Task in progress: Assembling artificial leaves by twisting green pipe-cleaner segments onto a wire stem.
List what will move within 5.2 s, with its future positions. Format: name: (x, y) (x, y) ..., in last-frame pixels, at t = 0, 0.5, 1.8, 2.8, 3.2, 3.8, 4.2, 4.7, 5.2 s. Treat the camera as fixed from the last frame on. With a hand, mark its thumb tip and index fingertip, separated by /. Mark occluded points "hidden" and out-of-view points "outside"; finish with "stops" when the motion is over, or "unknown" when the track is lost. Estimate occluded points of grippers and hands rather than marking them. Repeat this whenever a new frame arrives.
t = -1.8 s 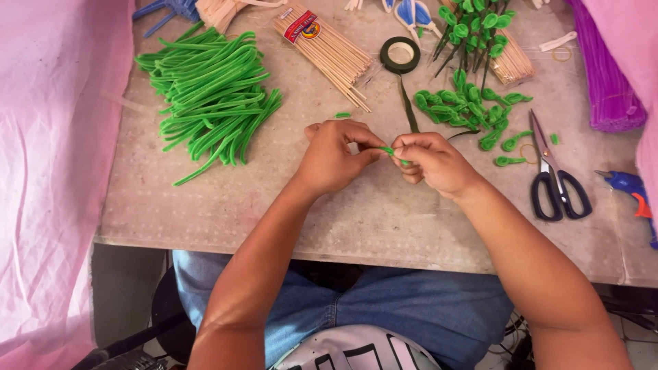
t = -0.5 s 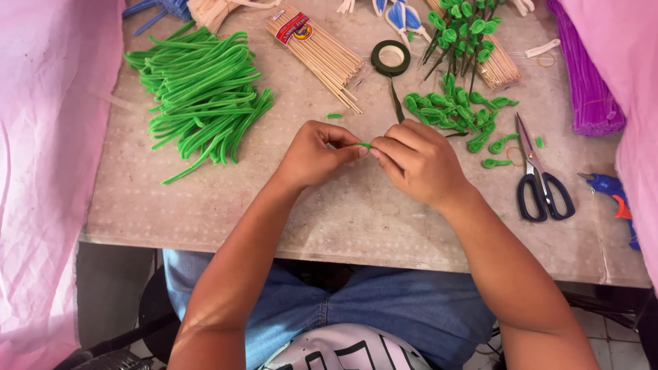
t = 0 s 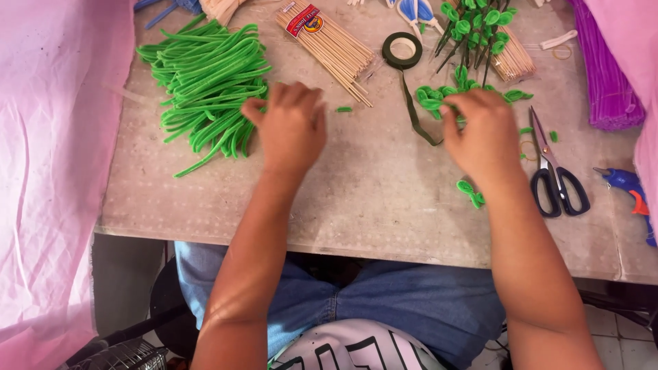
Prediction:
green pipe cleaner: (427, 122) (475, 105) hidden hidden hidden hidden hidden hidden hidden
green pipe cleaner: hidden hidden (386, 154) (392, 146) (403, 131) (402, 129) (403, 138) (406, 131) (403, 136)
left hand: (319, 112)/(320, 98) (259, 127)/(269, 112) (409, 133)/(410, 116) (401, 129)/(404, 125) (394, 121)/(396, 122) (396, 118)/(398, 132) (400, 130)/(393, 145) (401, 129)/(403, 128) (394, 136)/(401, 139)
right hand: (443, 113)/(445, 103) (461, 103)/(465, 90) (413, 121)/(412, 114) (419, 118)/(422, 117) (410, 131)/(411, 129) (414, 131)/(413, 129) (411, 142)/(411, 143) (414, 134)/(413, 133) (412, 127)/(411, 125)

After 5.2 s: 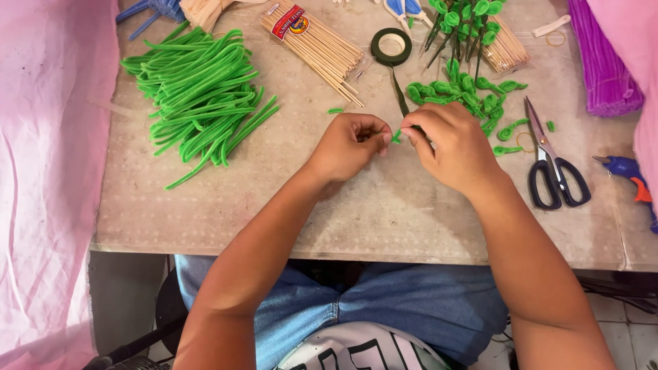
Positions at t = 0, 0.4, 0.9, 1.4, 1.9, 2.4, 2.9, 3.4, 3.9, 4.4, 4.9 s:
green pipe cleaner: (397, 136) (400, 151) (406, 109) (419, 104) (420, 108) (403, 123) (403, 124) (409, 118) (401, 113) (396, 124) (398, 123)
left hand: (388, 136)/(394, 138) (392, 126)/(396, 128) (384, 127)/(392, 126) (407, 125)/(404, 115) (402, 122)/(402, 120) (383, 134)/(390, 134) (381, 137)/(386, 142) (402, 123)/(402, 115) (397, 123)/(393, 129) (388, 138)/(389, 142) (397, 133)/(402, 130)
right hand: (406, 126)/(404, 124) (397, 136)/(394, 138) (399, 125)/(405, 115) (411, 114)/(411, 116) (407, 114)/(408, 111) (392, 129)/(397, 129) (393, 131)/(393, 126) (398, 122)/(399, 118) (405, 114)/(409, 113) (396, 127)/(397, 123) (399, 117)/(401, 115)

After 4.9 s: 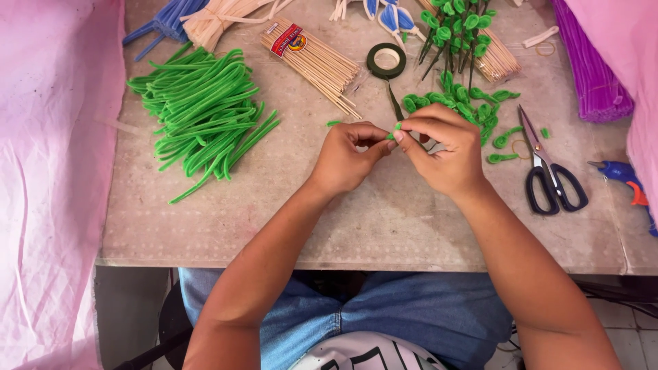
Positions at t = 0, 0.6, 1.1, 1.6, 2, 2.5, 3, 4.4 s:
green pipe cleaner: (394, 133) (387, 151) (384, 150) (387, 139) (382, 136) (391, 137) (382, 133) hidden
left hand: (393, 143)/(398, 140) (383, 162)/(388, 162) (379, 151)/(387, 149) (380, 139)/(387, 138) (376, 136)/(381, 135) (388, 134)/(390, 135) (383, 134)/(388, 134) (353, 106)/(363, 102)
right hand: (394, 127)/(396, 125) (388, 147)/(391, 146) (392, 143)/(392, 147) (391, 141)/(391, 144) (386, 145)/(385, 137) (393, 135)/(394, 146) (391, 138)/(389, 150) (385, 149)/(385, 135)

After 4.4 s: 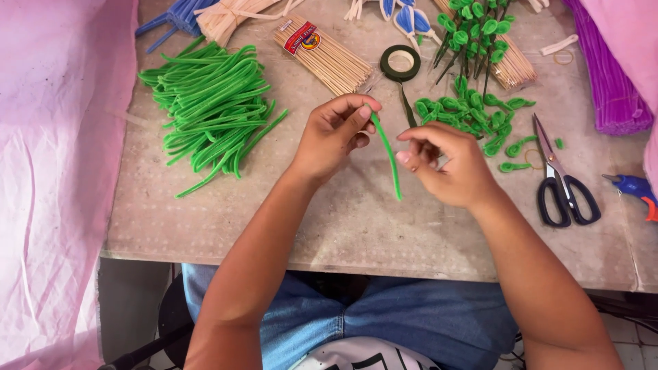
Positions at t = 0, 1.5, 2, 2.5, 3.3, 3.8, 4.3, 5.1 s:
green pipe cleaner: (389, 149) (402, 171) (397, 139) (396, 152) (399, 151) (396, 148) (400, 152) (411, 150)
left hand: (367, 110)/(377, 107) (404, 158)/(408, 153) (390, 139)/(391, 138) (390, 151)/(383, 151) (387, 147)/(394, 154) (385, 145)/(390, 147) stops
right hand: (398, 155)/(398, 141) (412, 133)/(412, 132) (407, 145)/(407, 140) (404, 152)/(404, 153) (413, 154)/(412, 156) (408, 150)/(405, 149) (402, 148)/(400, 150) (399, 149)/(398, 145)

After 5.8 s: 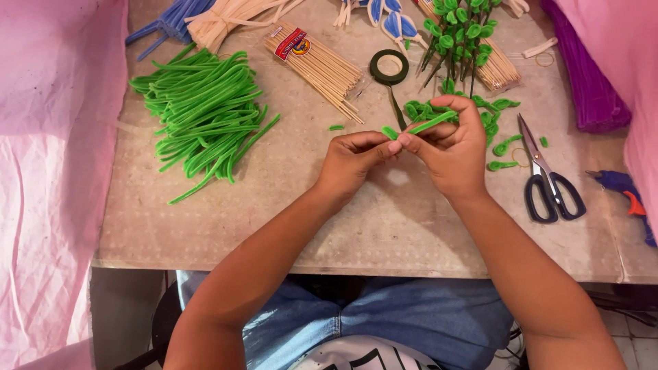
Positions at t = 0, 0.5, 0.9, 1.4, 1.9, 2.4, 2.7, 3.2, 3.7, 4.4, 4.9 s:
green pipe cleaner: (415, 129) (395, 159) (394, 193) (402, 188) (409, 155) (412, 124) (408, 126) (389, 145) (387, 147) (390, 129) (384, 146)
left hand: (396, 143)/(396, 142) (393, 138)/(392, 133) (383, 137)/(386, 130) (379, 142)/(386, 135) (394, 145)/(392, 133) (398, 140)/(393, 133) (392, 135)/(391, 136) (376, 153)/(376, 152) (367, 147)/(368, 153) (387, 129)/(384, 133) (381, 155)/(379, 162)
right hand: (402, 136)/(434, 103) (392, 146)/(403, 129) (391, 146)/(386, 144) (391, 171)/(389, 170) (396, 148)/(395, 142) (401, 131)/(400, 128) (399, 133)/(400, 129) (388, 147)/(390, 153) (391, 147)/(386, 147) (399, 132)/(399, 128) (392, 143)/(387, 143)

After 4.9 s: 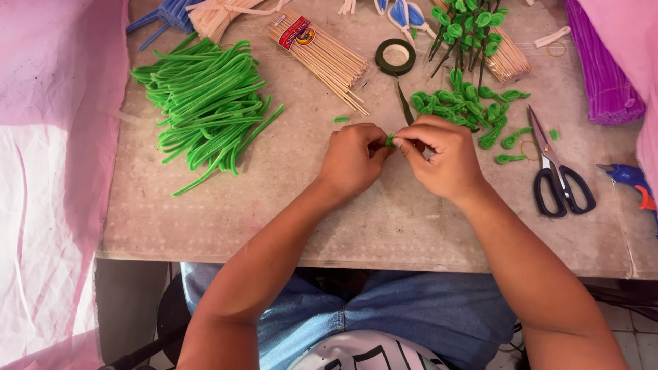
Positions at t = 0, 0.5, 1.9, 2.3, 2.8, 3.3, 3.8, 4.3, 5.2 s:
left hand: (386, 149)/(384, 155) (375, 147)/(377, 151) (390, 144)/(398, 145) (382, 135)/(387, 141) (380, 125)/(395, 135) (391, 138)/(396, 139) (382, 131)/(385, 133) (389, 136)/(395, 139) (305, 114)/(306, 103)
right hand: (398, 136)/(393, 136) (390, 144)/(388, 142) (403, 144)/(404, 154) (401, 142)/(400, 145) (404, 134)/(400, 132) (399, 142)/(398, 148) (392, 140)/(391, 142) (394, 142)/(400, 153) (463, 105)/(470, 81)

